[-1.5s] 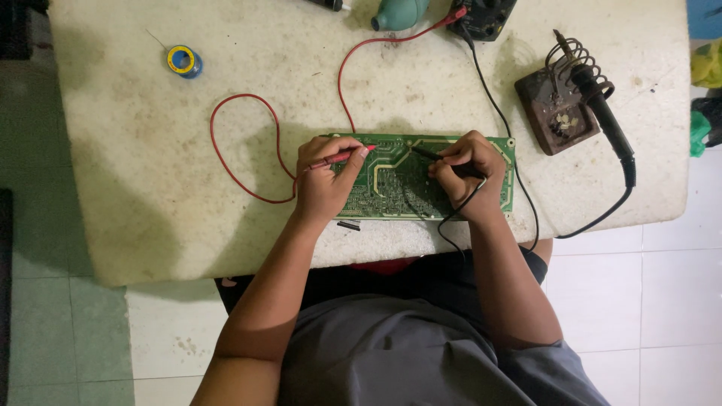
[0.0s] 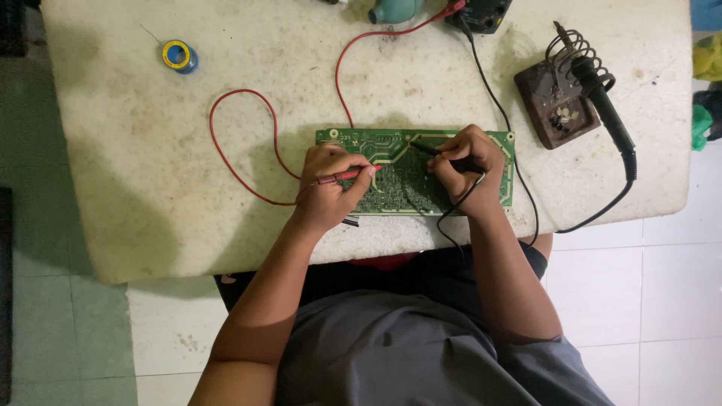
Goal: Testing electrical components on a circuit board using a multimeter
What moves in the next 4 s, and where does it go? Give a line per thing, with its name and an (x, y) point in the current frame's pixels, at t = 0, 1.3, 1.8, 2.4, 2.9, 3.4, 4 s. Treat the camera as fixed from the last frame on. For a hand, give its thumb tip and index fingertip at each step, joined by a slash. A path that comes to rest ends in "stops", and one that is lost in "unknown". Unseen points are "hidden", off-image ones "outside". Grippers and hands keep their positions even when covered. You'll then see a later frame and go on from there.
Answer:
right hand: (438, 155)/(448, 163) (438, 155)/(448, 161) (436, 154)/(449, 160) (431, 172)/(445, 178) stops

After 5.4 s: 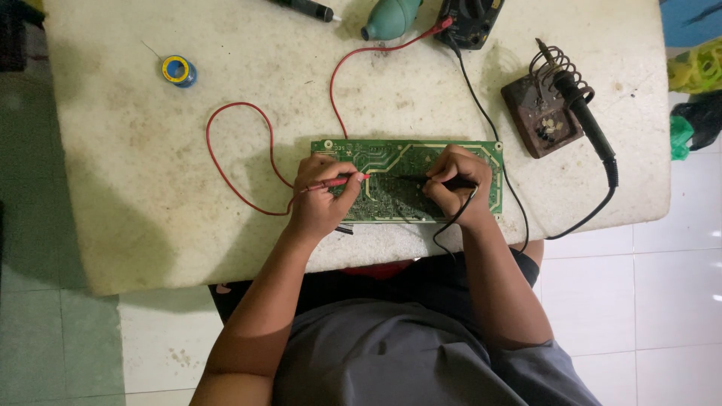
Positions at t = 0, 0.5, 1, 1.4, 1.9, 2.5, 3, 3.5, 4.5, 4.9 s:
red multimeter probe: (335, 182) (335, 183) (338, 183) (338, 183) (337, 182) (337, 183) (337, 183) (337, 184) (344, 165) (344, 166)
left hand: (361, 173)/(357, 176) (363, 175)/(359, 175) (363, 175)/(359, 174) (363, 175)/(360, 174) (362, 175)/(358, 174) (363, 175)/(359, 175) (363, 175)/(359, 174) (362, 176)/(360, 174) (371, 160)/(368, 156) (368, 158)/(368, 152)
right hand: (423, 179)/(439, 186) (422, 180)/(439, 187) (422, 167)/(436, 174) (422, 165)/(434, 174) (423, 164)/(436, 174) (425, 165)/(435, 174) (423, 167)/(437, 175) (422, 183)/(436, 190) stops

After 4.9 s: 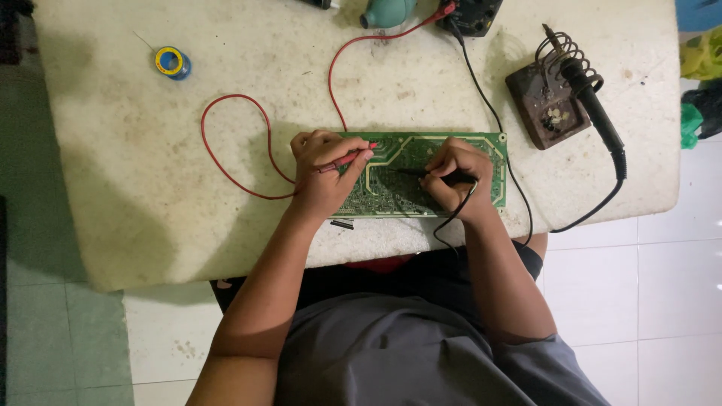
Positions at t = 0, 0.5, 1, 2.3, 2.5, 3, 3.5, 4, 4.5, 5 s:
green circuit board: (408, 175) (408, 175) (408, 175) (402, 165) (395, 162) (397, 168) stops
red multimeter probe: (343, 159) (343, 159) (342, 159) (266, 124) (265, 126) (241, 119) (252, 113) stops
black multimeter probe: (438, 175) (437, 174) (438, 174) (536, 154) (530, 145) (533, 155) (534, 156) (538, 150) stops
left hand: (367, 151)/(367, 145) (368, 149)/(367, 143) (368, 151)/(367, 143) (261, 114)/(273, 118) (254, 119)/(268, 120) (238, 107)/(249, 109) (246, 102)/(257, 103) (238, 100)/(258, 100) (247, 102)/(261, 99) (250, 106)/(260, 100)
right hand: (424, 174)/(439, 181) (424, 173)/(439, 181) (424, 173)/(440, 180) (532, 148)/(539, 152) (529, 139)/(537, 142) (551, 148)/(542, 143) (555, 148)/(541, 143) (539, 146)/(534, 137) stops

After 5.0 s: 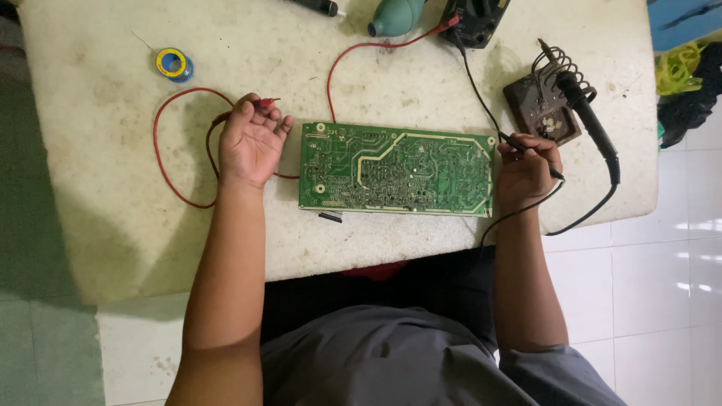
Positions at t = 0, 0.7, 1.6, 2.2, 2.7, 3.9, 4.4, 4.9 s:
green circuit board: (397, 169) (397, 169) (387, 159) stops
red multimeter probe: (244, 111) (268, 138) (360, 215) stops
black multimeter probe: (529, 155) (519, 160) (456, 195) (447, 195) stops
left hand: (245, 104)/(255, 98) (305, 134)/(300, 123) (381, 202)/(384, 194) stops
right hand: (528, 151)/(526, 146) (513, 158)/(512, 150) (439, 192)/(450, 194) (435, 190)/(444, 198) stops

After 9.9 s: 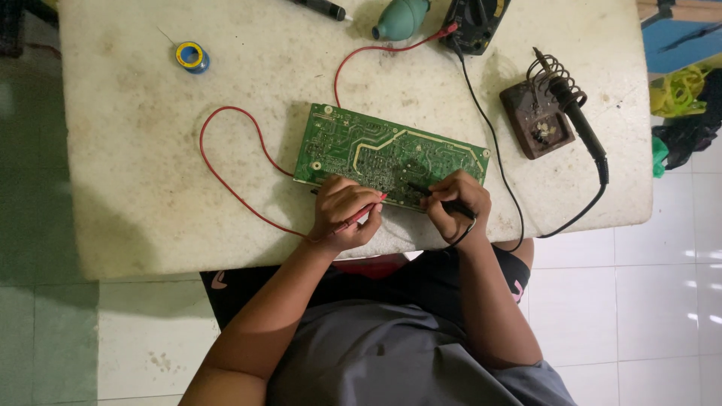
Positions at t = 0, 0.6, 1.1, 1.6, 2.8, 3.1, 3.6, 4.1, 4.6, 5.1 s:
left hand: (379, 202)/(380, 204) (379, 202)/(380, 204) (378, 201)/(381, 204) (373, 199)/(372, 201) (376, 198)/(374, 201) (375, 197)/(374, 201) (374, 198)/(374, 202) (374, 199)/(374, 203) (365, 198)/(366, 197) (377, 208)/(378, 209)
right hand: (432, 193)/(439, 203) (432, 193)/(438, 204) (432, 193)/(437, 204) (430, 193)/(439, 203) (432, 192)/(439, 203) (433, 191)/(439, 203) (432, 192)/(438, 204) (432, 194)/(439, 205) (525, 331)/(530, 255) unknown

